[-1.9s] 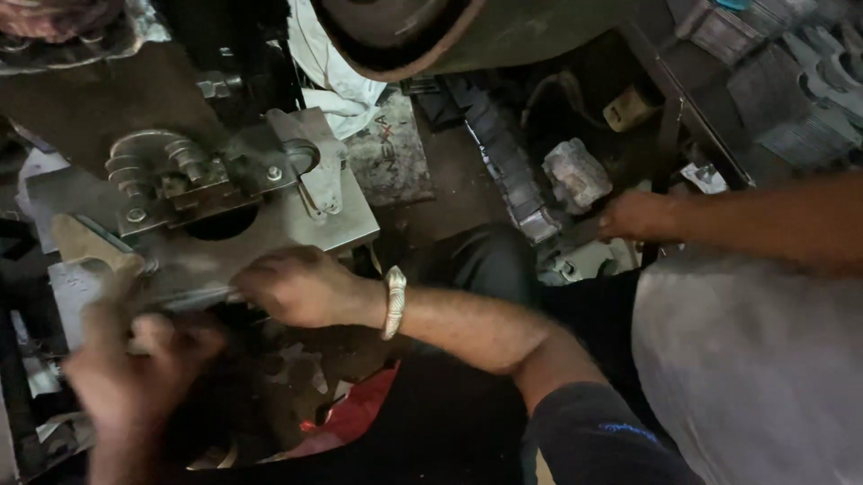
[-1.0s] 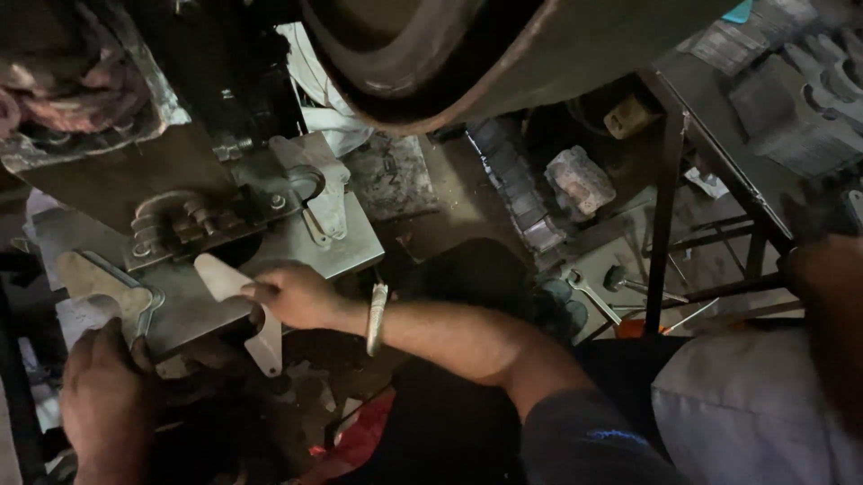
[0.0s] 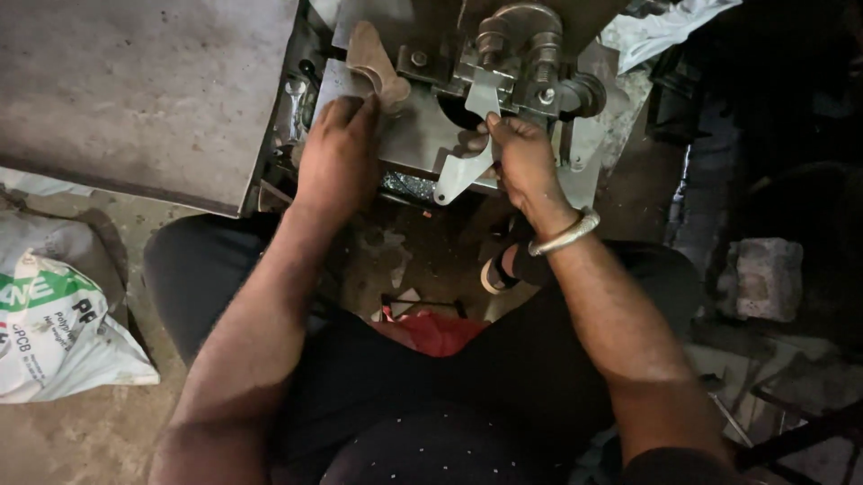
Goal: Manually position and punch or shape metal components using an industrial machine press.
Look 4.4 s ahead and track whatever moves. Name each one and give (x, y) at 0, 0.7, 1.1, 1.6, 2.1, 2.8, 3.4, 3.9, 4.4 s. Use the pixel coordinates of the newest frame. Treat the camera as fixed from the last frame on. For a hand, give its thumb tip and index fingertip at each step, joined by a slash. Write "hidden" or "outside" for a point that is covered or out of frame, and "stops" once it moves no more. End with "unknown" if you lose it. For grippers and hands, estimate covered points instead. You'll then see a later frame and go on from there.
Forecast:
notched metal plate: (479, 139) (554, 154) (603, 103) (604, 99) (604, 99) (604, 99) hidden hidden hidden
notched metal plate: (379, 73) (489, 127) (496, 126) (497, 126) (487, 156) (479, 132) (612, 156) (611, 124) (611, 124)
notched metal plate: hidden (388, 75) (388, 75) (388, 75) (388, 75) (388, 75) (502, 127) (503, 131) (498, 126)
left hand: (368, 134)/(375, 94) (478, 182)/(488, 153) (483, 181)/(495, 147) (483, 182)/(494, 149) (418, 126)/(408, 89) (366, 121)/(378, 77) (489, 184)/(496, 157) (490, 188)/(498, 155) (514, 184)/(512, 142)
right hand: (492, 116)/(482, 130) (571, 162)/(567, 159) (628, 97)/(629, 93) (525, 171)/(521, 130) (499, 161)/(497, 168) (496, 105)/(484, 116) (628, 149)/(621, 144) (636, 102)/(644, 88) (516, 178)/(524, 159)

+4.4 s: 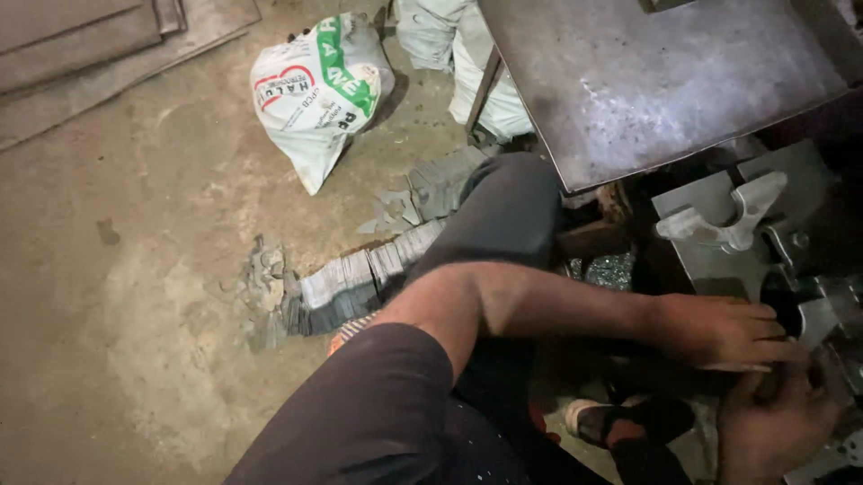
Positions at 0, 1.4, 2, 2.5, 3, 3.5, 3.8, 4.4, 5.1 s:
notched metal plate: (817, 330) (769, 353) outside outside outside outside outside hidden hidden
notched metal plate: (731, 222) (764, 282) (794, 349) (801, 349) (741, 352) (736, 337) (744, 340) outside outside
notched metal plate: hidden (774, 235) (774, 235) (774, 235) (774, 235) (774, 235) (783, 271) (812, 351) (797, 345)
left hand: (752, 375)/(791, 349) (725, 354)/(764, 344) (722, 371)/(766, 361) (723, 369)/(768, 363) (709, 293)/(742, 267) (664, 244)/(698, 222) (708, 259)/(745, 244) (720, 365)/(763, 354) (708, 359)/(755, 350)
right hand: (757, 373)/(786, 371) (808, 373)/(796, 389) outside (847, 436)/outside (736, 369)/(732, 366) (777, 333)/(753, 330) (775, 340)/(761, 337) outside (779, 398)/(811, 383)

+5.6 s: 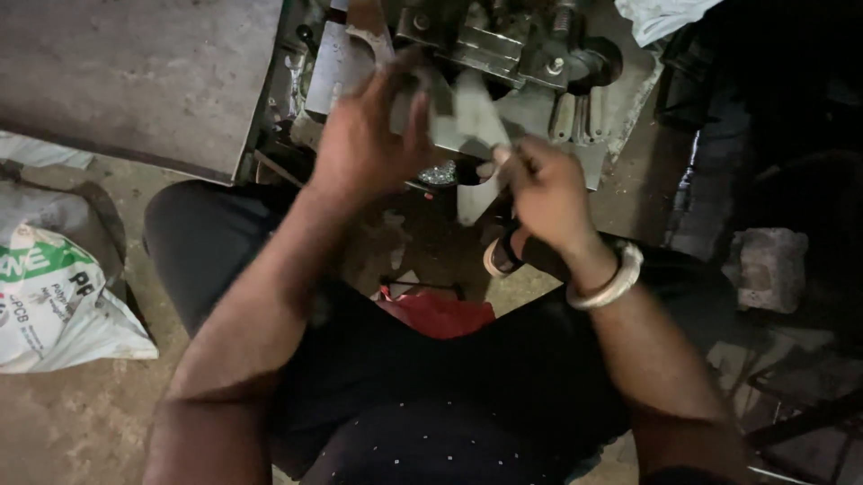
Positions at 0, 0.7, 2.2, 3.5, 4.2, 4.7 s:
notched metal plate: (485, 143) (481, 116) (626, 78) (626, 78) hidden hidden
rusty notched metal plate: (372, 34) (372, 34) (501, 89) (492, 109) (624, 75) (619, 56)
notched metal plate: hidden hidden (375, 61) (459, 95) (497, 82) (498, 93)
left hand: (433, 128)/(428, 76) (367, 120)/(368, 74) (484, 155)/(494, 116) (430, 135)/(443, 97) (482, 151)/(495, 113) (484, 156)/(492, 115)
right hand: (496, 162)/(494, 147) (499, 99)/(489, 107) (506, 145)/(505, 103) (508, 92)/(496, 101) (652, 56)/(655, 51) (608, 115)/(621, 102)

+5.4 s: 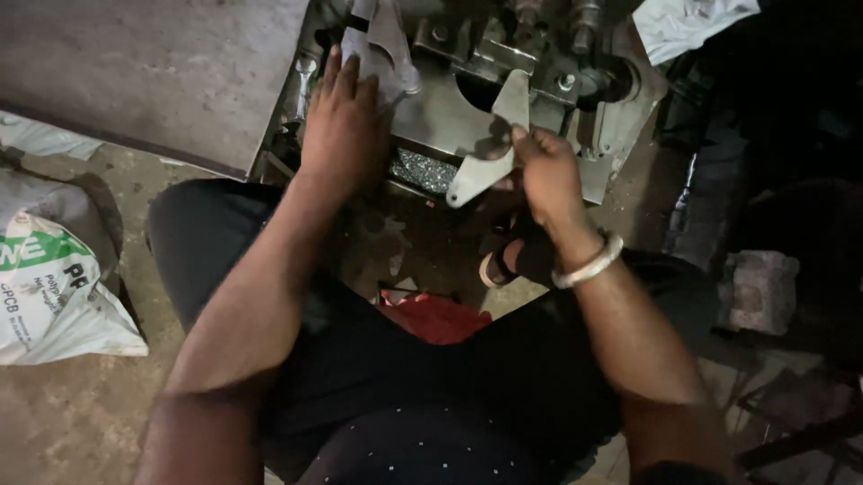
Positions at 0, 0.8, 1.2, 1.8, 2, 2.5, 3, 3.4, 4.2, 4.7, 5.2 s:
notched metal plate: (502, 145) (503, 126) (632, 142) (639, 104) (639, 104) (639, 104) (639, 104) (639, 104) hidden hidden hidden
notched metal plate: (395, 57) (476, 121) (519, 114) (516, 111) (514, 115) (509, 157) (499, 130) (503, 130) (647, 106) stops
notched metal plate: hidden (406, 67) (406, 67) (406, 67) (406, 67) (406, 67) (406, 67) (473, 104) (530, 116) (518, 113) (504, 160)
left hand: (398, 98)/(382, 56) (443, 163)/(455, 127) (497, 174)/(509, 140) (492, 172)/(503, 133) (492, 176)/(504, 137) (449, 129)/(448, 84) (388, 107)/(387, 86) (443, 148)/(453, 117) (504, 181)/(515, 141) (501, 179)/(514, 137) (426, 121)/(419, 80)
right hand: (512, 127)/(497, 141) (516, 116)/(508, 124) (652, 142)/(654, 145) (682, 104)/(700, 100) (566, 139)/(578, 126) (514, 166)/(511, 158) (517, 107)/(506, 120) (523, 120)/(515, 129) (674, 96)/(682, 85) (525, 161)/(531, 129) (511, 157)/(508, 164)

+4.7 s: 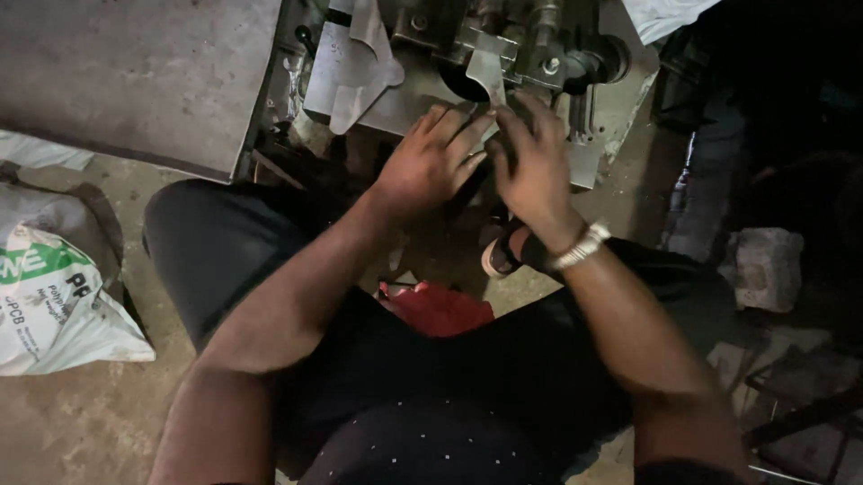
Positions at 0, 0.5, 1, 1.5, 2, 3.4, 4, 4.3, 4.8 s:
notched metal plate: (491, 92) (481, 142) (477, 118) (493, 138) (621, 92) (615, 73) (615, 73) hidden hidden
notched metal plate: (374, 65) (374, 65) (374, 65) (472, 89) (492, 96) (473, 120) (476, 105) (564, 127) (616, 89)
notched metal plate: hidden hidden hidden (373, 68) (373, 68) (376, 66) (403, 108) (485, 107) (486, 94)
left hand: (482, 162)/(492, 118) (399, 107)/(390, 64) (368, 104)/(367, 75) (458, 160)/(466, 141) (478, 163)/(485, 127) (376, 149)/(374, 97) (388, 143)/(395, 107) (465, 160)/(478, 122) (476, 155)/(483, 117)
right hand: (505, 143)/(509, 109) (491, 139)/(489, 148) (497, 97)/(490, 109) (517, 125)/(512, 128) (655, 66)/(660, 59) (492, 93)/(481, 104) (497, 94)/(492, 100) (580, 126)/(578, 127) (642, 65)/(649, 62)

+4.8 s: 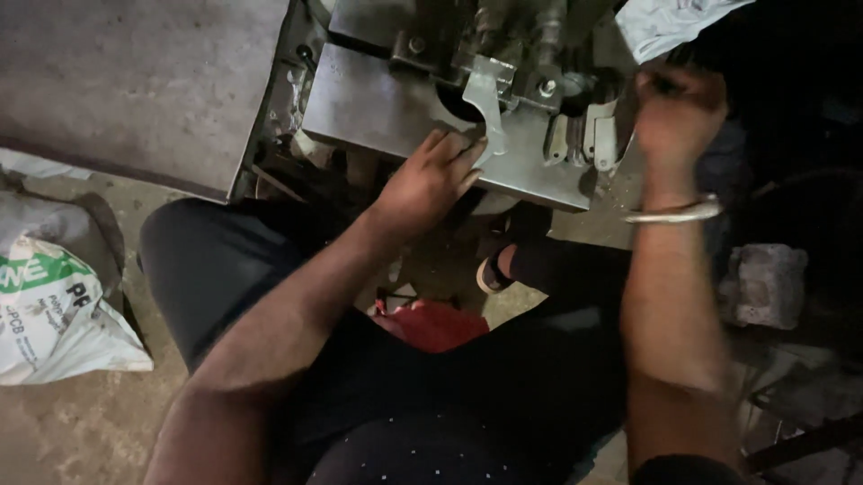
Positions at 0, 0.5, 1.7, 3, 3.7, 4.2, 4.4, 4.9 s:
notched metal plate: (488, 113) (487, 115) (473, 133) (603, 100) (614, 58) (604, 56) (605, 55) (602, 41)
left hand: (478, 175)/(486, 136) (478, 183)/(491, 145) (382, 103)/(398, 112) (492, 200)/(486, 196) (637, 139)/(636, 87) (618, 150)/(634, 72) (620, 141)/(646, 36) (602, 132)/(621, 68)
right hand: (647, 81)/(654, 78) (505, 175)/(496, 128) (494, 112)/(481, 119) (642, 76)/(653, 74) (679, 44)/(634, 61) (649, 63)/(631, 74) (649, 55)/(631, 75) (655, 50)/(624, 68)

